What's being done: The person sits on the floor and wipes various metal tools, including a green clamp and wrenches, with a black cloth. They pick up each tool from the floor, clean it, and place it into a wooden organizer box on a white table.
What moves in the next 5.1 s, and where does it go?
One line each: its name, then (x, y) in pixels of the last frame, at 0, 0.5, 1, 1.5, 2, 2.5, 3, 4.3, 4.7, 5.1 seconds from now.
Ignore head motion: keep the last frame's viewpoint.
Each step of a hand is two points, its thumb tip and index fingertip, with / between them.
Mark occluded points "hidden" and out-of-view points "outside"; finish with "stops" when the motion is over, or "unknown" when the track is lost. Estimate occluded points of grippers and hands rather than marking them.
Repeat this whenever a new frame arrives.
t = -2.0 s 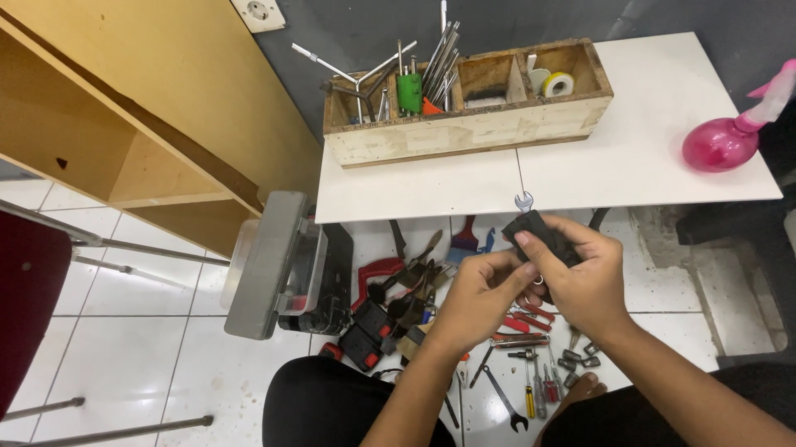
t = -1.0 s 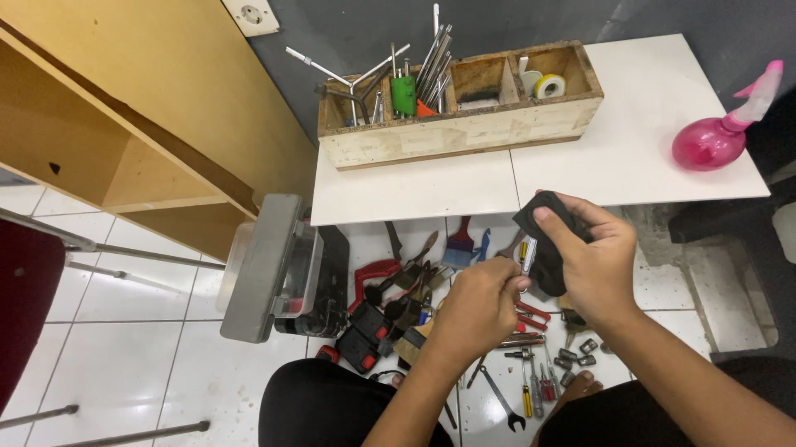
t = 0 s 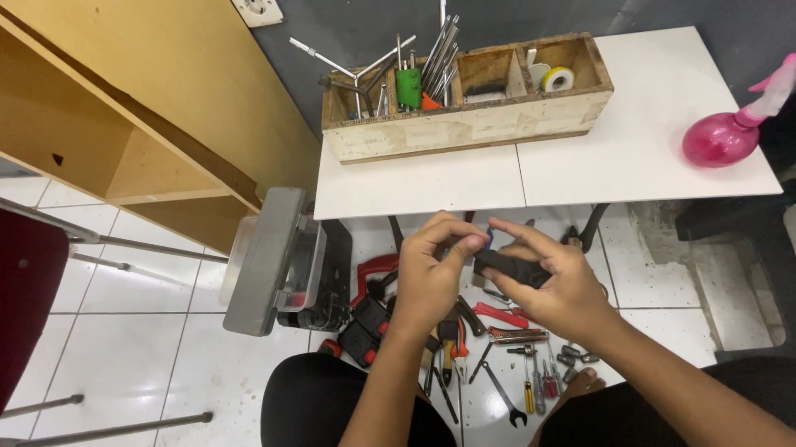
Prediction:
black cloth: (512, 267) (516, 269) (523, 273) (515, 277) (515, 273) (528, 252) (471, 227) (378, 60) (388, 53) (487, 186)
small silver combination wrench: (483, 252) (481, 253) (480, 247) (467, 244) (464, 243) (444, 244) (420, 268) (376, 91) (383, 101) (383, 101)
left hand: (483, 231)/(491, 235) (493, 235)/(503, 245) (480, 230)/(483, 212) (456, 225)/(452, 203) (452, 224)/(447, 204) (435, 216)/(429, 195) (422, 237)/(398, 211) (400, 258)/(385, 250) (411, 263)/(395, 250) (441, 290)/(428, 267)
right hand: (488, 280)/(483, 224) (491, 277)/(487, 236) (497, 277)/(495, 237) (487, 279)/(487, 250) (491, 284)/(488, 261) (500, 253)/(498, 239) (433, 234)/(449, 253) (376, 71)/(384, 73) (382, 64)/(386, 53) (446, 174)/(428, 168)

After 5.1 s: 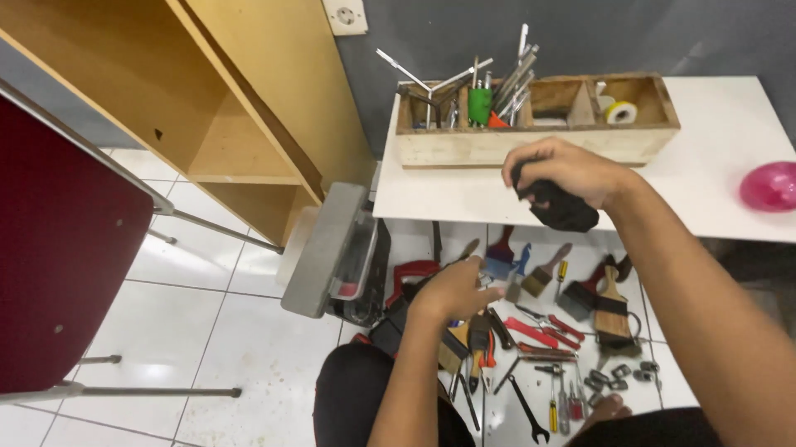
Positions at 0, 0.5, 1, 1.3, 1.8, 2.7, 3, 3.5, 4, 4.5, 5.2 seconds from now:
black cloth: (557, 202) (550, 349) (550, 374) (552, 375) (548, 355) (566, 318) (533, 339) (543, 341) (546, 331) (542, 336) (600, 265)
L-shaped chrome socket wrench: hidden hidden hidden hidden hidden hidden (464, 338) (464, 335) (466, 334) (489, 319) (526, 272)
narrow dark-bristled paintbrush with wooden handle: (478, 340) (478, 340) (478, 340) (486, 334) (527, 308) (549, 313) stops
wide paintbrush with yellow red-tipped handle: (454, 345) (454, 345) (454, 345) (454, 345) (454, 345) (469, 325) (508, 319) (520, 347) stops
left hand: (501, 294)/(484, 272) (492, 344)/(492, 354) (481, 375)/(470, 381) (487, 370)/(486, 380) (533, 352)/(525, 361) (489, 337)/(461, 315) (530, 333)/(501, 311) (456, 362)/(455, 370) (463, 361)/(459, 368) (493, 344)/(480, 349) (503, 285)/(506, 304)
right hand: (518, 187)/(502, 180) (520, 328)/(522, 329) (525, 355)/(539, 363) (529, 354)/(542, 361) (517, 332)/(525, 333) (550, 314)/(563, 317) (503, 319)/(510, 319) (515, 335)/(527, 334) (521, 327)/(534, 325) (527, 292)/(527, 303) (584, 256)/(587, 231)

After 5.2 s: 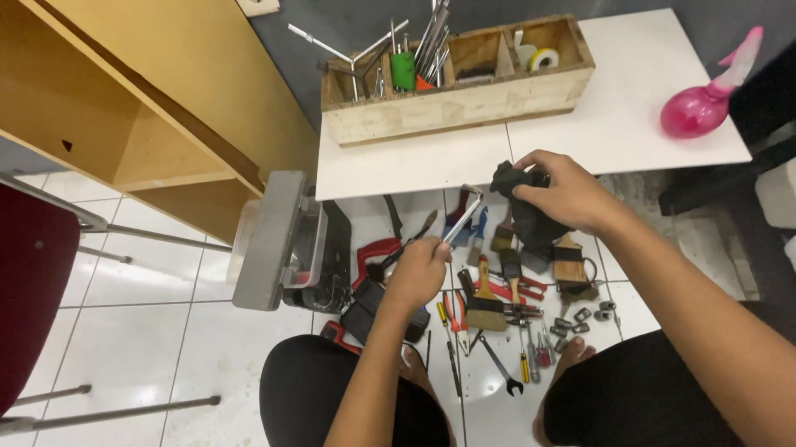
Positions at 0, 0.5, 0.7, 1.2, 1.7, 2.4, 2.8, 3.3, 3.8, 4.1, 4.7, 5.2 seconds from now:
black cloth: (527, 209) (494, 207) (466, 218) (536, 164) (525, 195) (540, 192) (553, 202) (535, 195) (534, 199) (516, 206) (512, 226) (473, 272)
L-shaped chrome socket wrench: (458, 226) (480, 221) (481, 213) (504, 211) (496, 217) (514, 226) (528, 234) (518, 216) (526, 216) (518, 217) (526, 223) (481, 257)
left hand: (444, 243)/(451, 262) (468, 250)/(467, 263) (466, 246)/(467, 251) (491, 245)/(490, 266) (485, 242)/(484, 266) (501, 250)/(494, 262) (505, 261)/(502, 270) (503, 251)/(507, 267) (508, 250)/(515, 263) (497, 257)/(515, 263) (441, 224)/(449, 190) (431, 205)/(441, 208)
right hand: (510, 201)/(513, 178) (480, 211)/(482, 198) (463, 230)/(459, 217) (557, 163)/(547, 163) (526, 186)/(535, 166) (534, 165)/(529, 161) (554, 158)/(543, 170) (552, 179)/(548, 160) (560, 164)/(537, 168) (539, 189)/(521, 188) (514, 205)/(499, 203) (459, 256)/(451, 260)

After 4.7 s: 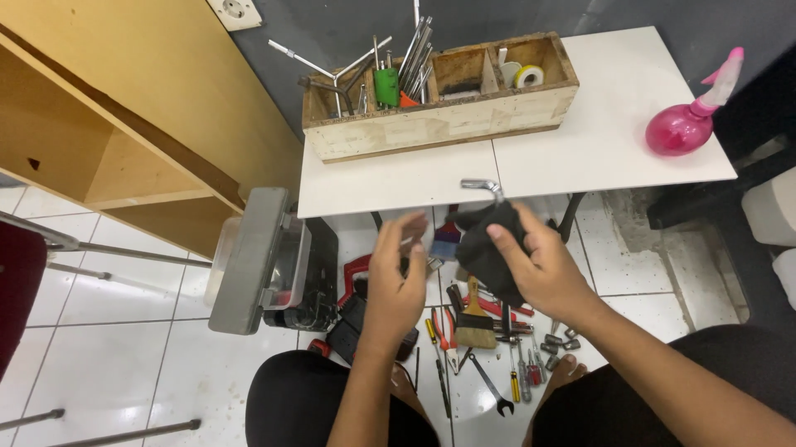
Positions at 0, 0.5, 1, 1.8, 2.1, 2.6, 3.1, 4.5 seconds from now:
black cloth: (491, 252) (451, 301) (454, 313) (453, 314) (469, 329) (459, 301) (487, 301) (502, 237)
L-shaped chrome socket wrench: (502, 255) (458, 291) (470, 312) (405, 272) (422, 277) (401, 264) (431, 265) (508, 236)
left hand: (418, 251)/(426, 215) (406, 232)/(417, 234) (432, 243)/(444, 246) (324, 223)/(335, 221) (349, 224)/(362, 221) (311, 228)/(324, 223) (359, 226)/(371, 224) (495, 271)/(516, 290)
right hand: (493, 231)/(478, 227) (436, 284)/(430, 288) (438, 283)/(428, 301) (447, 309)/(460, 307) (450, 289)/(440, 317) (446, 285)/(446, 286) (459, 265)/(440, 267) (515, 208)/(495, 208)

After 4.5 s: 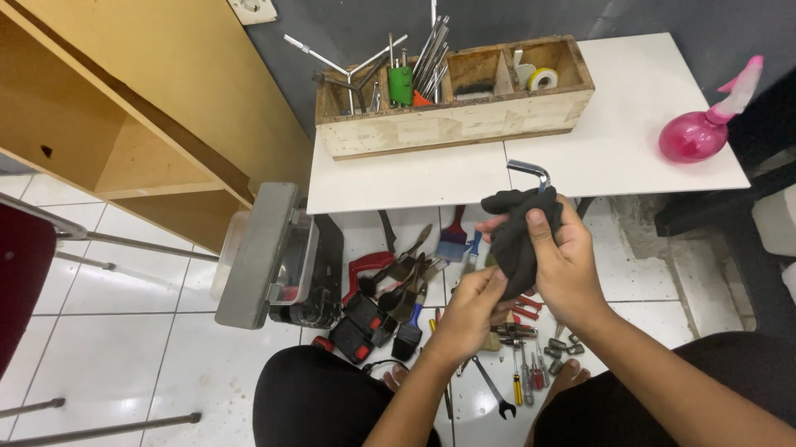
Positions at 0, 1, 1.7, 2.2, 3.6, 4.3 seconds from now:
black cloth: (517, 236) (542, 234) (541, 222) (522, 231) (486, 314) (486, 308)
L-shaped chrome socket wrench: (522, 236) (512, 252) (528, 247) (519, 241) (435, 257) (498, 310)
left hand: (506, 271)/(527, 291) (494, 278)/(476, 298) (504, 281)/(493, 308) (507, 290)/(506, 316) (369, 220)/(387, 228) (451, 250)/(460, 256)
right hand: (532, 208)/(511, 207) (564, 186)/(551, 209) (573, 189)/(551, 163) (550, 195)/(528, 188) (466, 278)/(479, 314) (466, 270)/(465, 296)

